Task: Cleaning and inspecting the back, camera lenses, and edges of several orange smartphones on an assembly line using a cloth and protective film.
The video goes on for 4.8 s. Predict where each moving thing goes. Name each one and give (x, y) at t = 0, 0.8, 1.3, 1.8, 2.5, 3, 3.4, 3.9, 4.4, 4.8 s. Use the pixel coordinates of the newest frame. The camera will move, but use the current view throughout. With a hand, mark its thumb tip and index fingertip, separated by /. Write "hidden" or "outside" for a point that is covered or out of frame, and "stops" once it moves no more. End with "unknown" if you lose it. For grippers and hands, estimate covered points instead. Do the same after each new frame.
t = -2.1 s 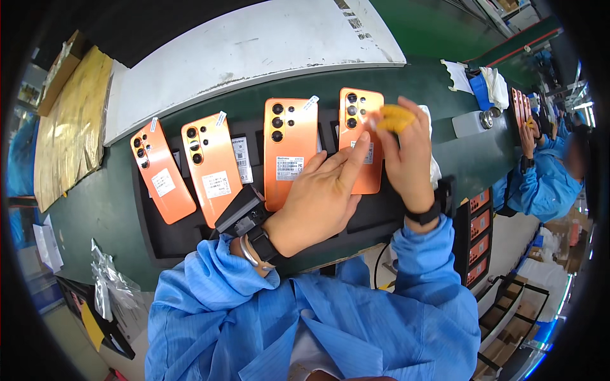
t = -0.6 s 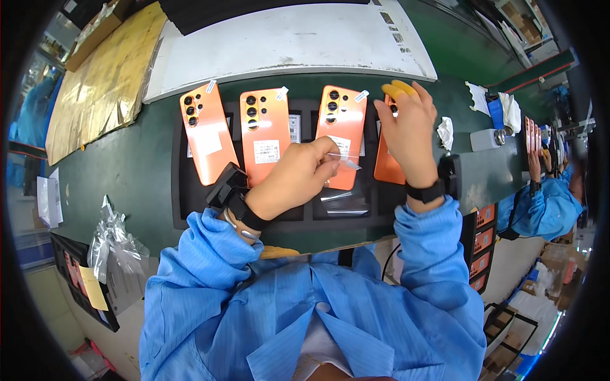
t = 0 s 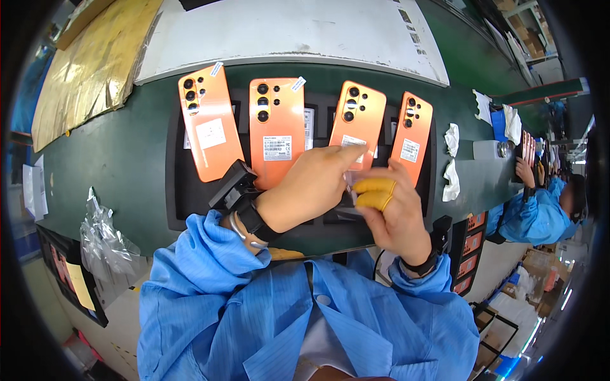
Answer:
clear protective film: (349, 193) (356, 280) (296, 174) (292, 182) (291, 190) (220, 203) (237, 166) (239, 169) (236, 180) (237, 195)
clear protective film: (277, 100) (277, 100) (277, 100) (290, 103) hidden hidden hidden hidden hidden hidden
clear protective film: (203, 92) (203, 92) (203, 92) (203, 92) (203, 92) (203, 92) (203, 92) (208, 88) (233, 157) hidden
left hand: (344, 171)/(362, 136) (335, 256)/(348, 252) (283, 155)/(290, 145) (283, 155)/(280, 96) (272, 173)/(291, 160) (193, 172)/(207, 171) (216, 167)/(226, 147) (221, 161)/(222, 130) (215, 161)/(230, 144) (214, 180)/(230, 168)
right hand: (364, 201)/(364, 190) (375, 152)/(364, 132) (319, 85)/(328, 76) (307, 105)/(310, 100) (330, 149)/(300, 118) (318, 140)/(301, 119) (249, 63)/(255, 50) (235, 78)/(238, 72) (257, 169)/(234, 139) (266, 154)/(242, 122)

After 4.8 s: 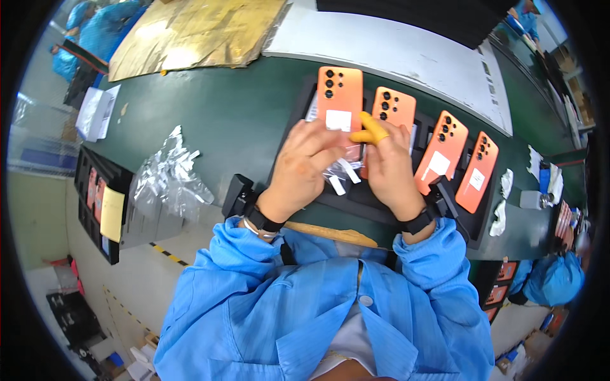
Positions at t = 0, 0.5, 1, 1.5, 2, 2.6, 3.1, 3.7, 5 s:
orange smartphone: (339, 110) (339, 110) (339, 110) (339, 110) (326, 118) (340, 113) (351, 103) (345, 105) (329, 111)
black foam tray: (395, 170) (395, 170) (395, 170) (395, 170) (392, 172) (395, 174) (400, 174) (409, 171) (415, 170)
clear protective film: (341, 173) (331, 198) (166, 178) hidden hidden hidden hidden hidden hidden
left hand: (324, 155)/(345, 148) (316, 196)/(327, 185) (153, 180)/(137, 166) (164, 172)/(145, 152) (306, 110)/(288, 83) (316, 137)/(309, 83) (318, 136)/(311, 84) (316, 128)/(310, 80) (453, 226)/(465, 218)
right hand: (372, 149)/(363, 116) (373, 156)/(354, 126) (359, 156)/(346, 130) (390, 160)/(394, 135) (484, 200)/(494, 193) (478, 208)/(489, 197) (478, 214)/(487, 203) (478, 207)/(488, 196) (501, 190)/(506, 185)

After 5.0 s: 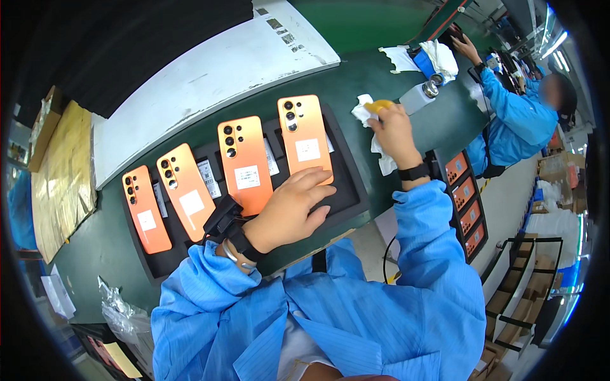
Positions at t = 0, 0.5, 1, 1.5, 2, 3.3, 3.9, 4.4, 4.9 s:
white cleaning cloth: (365, 110) (440, 93) (428, 87) (430, 85) (311, 100) (342, 79) (309, 94) (328, 95) (308, 100)
left hand: (324, 209)/(332, 191) (325, 207)/(333, 190) (328, 213)/(339, 194) (329, 209)/(339, 182) (329, 210)/(332, 167) (322, 219)/(330, 175) stops
right hand: (373, 119)/(375, 110) (442, 99)/(446, 97) (436, 89)/(438, 85) (437, 86)/(440, 81) (326, 107)/(323, 97) (355, 91)/(347, 81) (319, 97)/(319, 100) (336, 95)/(341, 94) (323, 116)/(318, 102)

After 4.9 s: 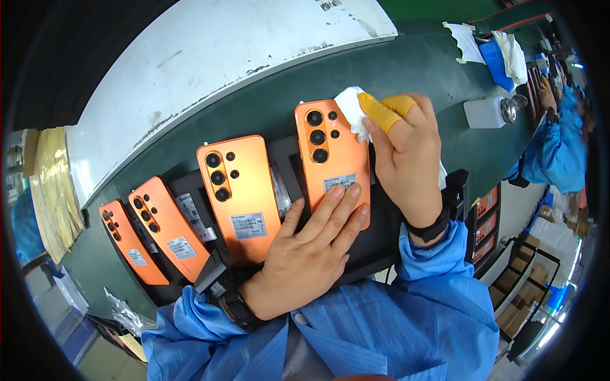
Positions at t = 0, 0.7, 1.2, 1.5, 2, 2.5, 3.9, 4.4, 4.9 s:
white cleaning cloth: (354, 110) (327, 90) (328, 93) (342, 94) (429, 87) (353, 88) (354, 86) (374, 95) (366, 96)
left hand: (340, 258)/(364, 210) (327, 248)/(351, 198) (327, 245)/(351, 196) (332, 245)/(356, 198) (342, 247)/(364, 202) (340, 258)/(366, 209) (351, 238)/(375, 205) (349, 240)/(371, 203) (349, 246)/(373, 207)
right hand: (369, 123)/(365, 102) (341, 118)/(344, 115) (340, 119)/(342, 114) (359, 111)/(357, 105) (437, 99)/(431, 73) (367, 90)/(358, 84) (362, 85)/(371, 91) (385, 94)/(386, 91) (368, 89)/(378, 100)

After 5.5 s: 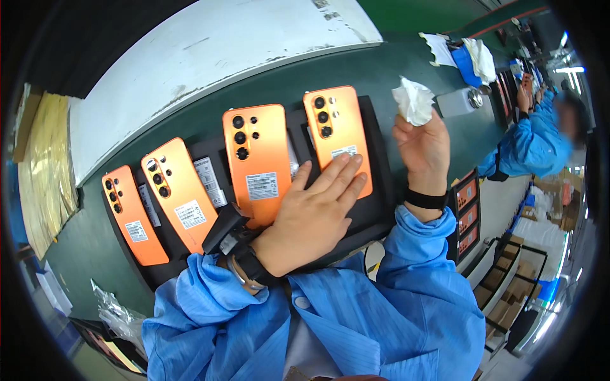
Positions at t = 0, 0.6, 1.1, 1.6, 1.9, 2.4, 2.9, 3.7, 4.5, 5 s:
white cleaning cloth: (414, 101) (370, 160) (357, 176) (362, 176) (354, 183) (366, 172) (356, 179) (478, 137) (485, 100) (387, 154)
left hand: (345, 220)/(362, 176) (347, 178)/(359, 145) (345, 167)/(345, 161) (338, 175)/(343, 157) (334, 174)/(345, 150) (331, 166)/(333, 145) (348, 200)/(363, 146) (321, 197)/(331, 178) (333, 199)/(339, 180) (255, 176)/(218, 129)
right hand: (420, 103)/(409, 90) (377, 157)/(362, 134) (373, 166)/(371, 137) (391, 150)/(376, 140) (368, 177)/(366, 148) (389, 165)/(371, 156) (354, 181)/(354, 162) (476, 146)/(479, 130) (486, 110)/(486, 99) (392, 165)/(384, 148)

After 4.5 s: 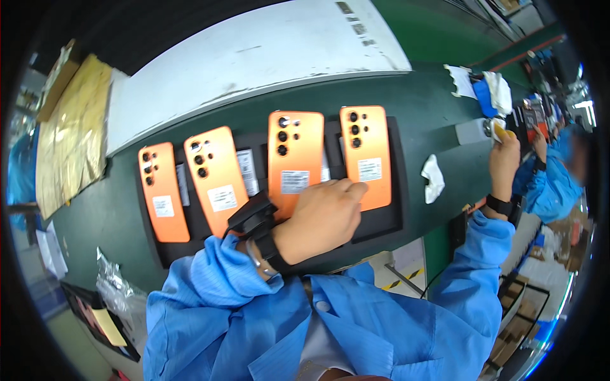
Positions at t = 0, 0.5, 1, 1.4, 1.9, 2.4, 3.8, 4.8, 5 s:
orange smartphone: (295, 165) (293, 168) (305, 166) (308, 168) (314, 176) (295, 167) stops
white cleaning cloth: (498, 130) (406, 170) (404, 182) (397, 182) (393, 181) (391, 181) (403, 177) (395, 169) (405, 169)
left hand: (354, 206)/(361, 189) (289, 173)/(264, 126) (311, 168)/(276, 120) (302, 172)/(298, 149) (303, 183)/(302, 152) (289, 161)/(281, 136) (236, 182)/(190, 133) (221, 173)/(201, 134) (215, 169)/(188, 132)
right hand: (499, 139)/(500, 129) (409, 181)/(404, 165) (401, 189)/(402, 173) (397, 190)/(400, 174) (392, 187)/(393, 175) (391, 187)/(392, 173) (404, 183)/(405, 166) (397, 177)/(397, 161) (406, 176)/(405, 157)

